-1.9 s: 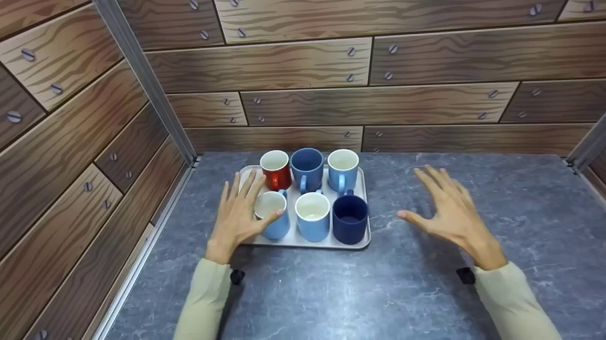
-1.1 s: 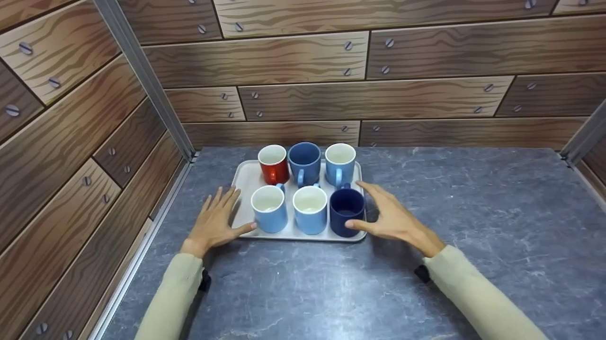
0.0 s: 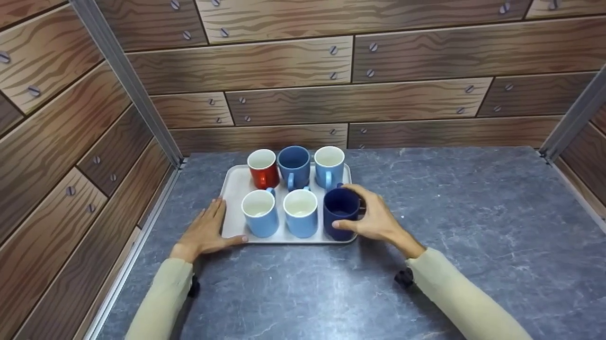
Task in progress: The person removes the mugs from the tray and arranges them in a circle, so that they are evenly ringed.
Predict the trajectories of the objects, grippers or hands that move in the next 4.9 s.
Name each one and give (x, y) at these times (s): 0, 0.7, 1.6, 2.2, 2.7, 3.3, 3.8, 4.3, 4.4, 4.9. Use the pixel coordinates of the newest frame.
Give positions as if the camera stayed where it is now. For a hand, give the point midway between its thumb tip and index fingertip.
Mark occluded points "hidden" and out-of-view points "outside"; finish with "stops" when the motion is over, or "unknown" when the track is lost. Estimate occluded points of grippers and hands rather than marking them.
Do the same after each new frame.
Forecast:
navy blue mug: (341, 212) (364, 194) (418, 173) (440, 178) (444, 180) stops
right hand: (345, 209) (367, 191) (422, 169) (445, 173) (448, 175) (449, 174) (429, 166) (378, 180) (369, 184) (323, 206)

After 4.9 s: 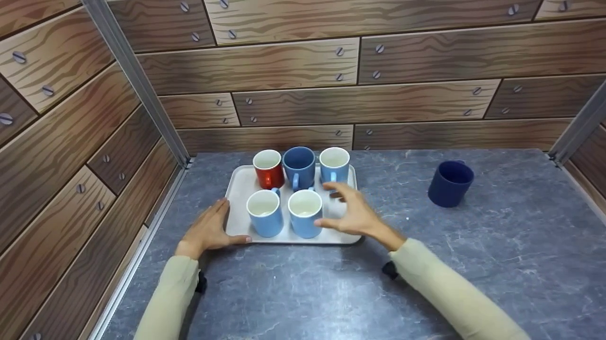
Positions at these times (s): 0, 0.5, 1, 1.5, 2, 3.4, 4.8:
light blue mug with white interior: (305, 213) (305, 213) (314, 211) (340, 213) (371, 212) (477, 207) (484, 201)
right hand: (328, 207) (311, 213) (318, 211) (343, 212) (376, 212) (481, 204) (488, 197)

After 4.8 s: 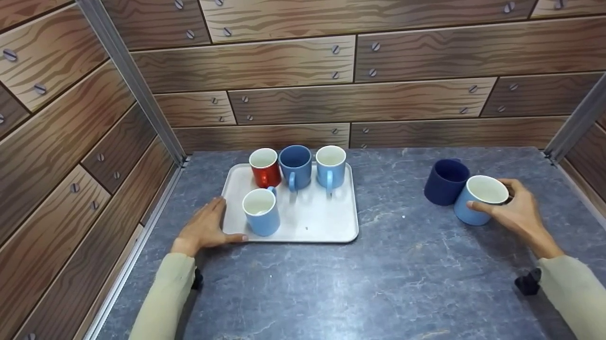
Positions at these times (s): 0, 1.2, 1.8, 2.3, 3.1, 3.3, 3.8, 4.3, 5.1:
light blue mug with white interior: (261, 212) (261, 212) (261, 212) (261, 212) (261, 212) (261, 211) (261, 210) (271, 212) (326, 217)
right hand: (484, 195) (479, 178) (375, 186) (318, 192) (272, 211) (269, 212) (268, 210) (277, 212) (332, 217)

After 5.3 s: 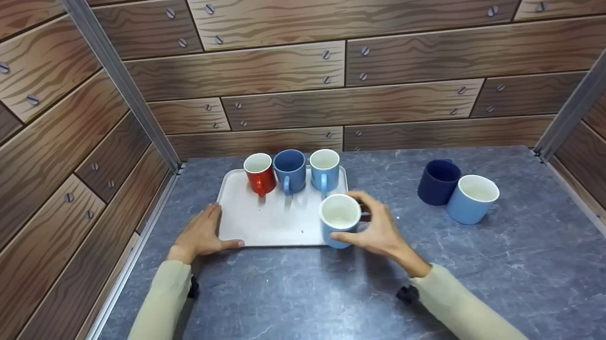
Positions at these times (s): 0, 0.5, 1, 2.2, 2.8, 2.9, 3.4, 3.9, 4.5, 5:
light blue mug with white interior: (339, 220) (389, 220) (432, 225) (473, 227) stops
right hand: (344, 220) (393, 220) (436, 223) (480, 224) (477, 223) (476, 223) (477, 221) (486, 210) (427, 195) (375, 193)

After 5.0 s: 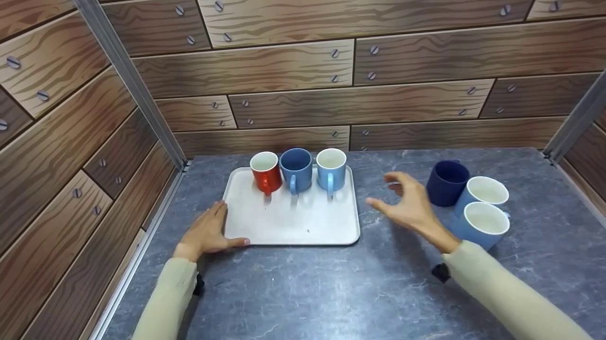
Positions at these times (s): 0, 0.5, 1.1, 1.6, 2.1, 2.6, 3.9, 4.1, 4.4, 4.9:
light blue mug with white interior: (331, 170) (331, 170) (331, 170) (331, 168) (332, 168) (339, 168) (392, 174) (396, 175) (403, 176) (410, 180)
right hand: (382, 193) (347, 189) (335, 190) (330, 190) (338, 188) (349, 186) (405, 198) (410, 200) (416, 202) (420, 204)

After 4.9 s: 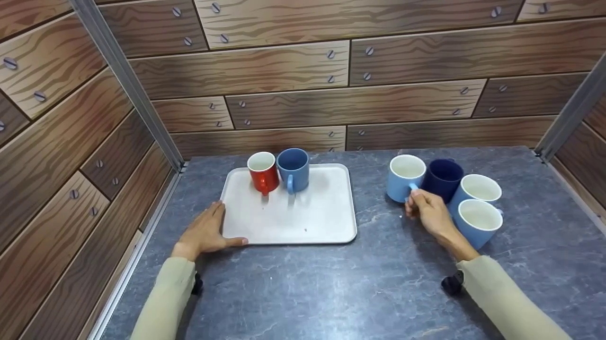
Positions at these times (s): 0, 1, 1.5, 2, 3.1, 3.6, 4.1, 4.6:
right hand: (416, 202) (419, 207) (427, 206) (427, 202) (328, 190) (302, 193) stops

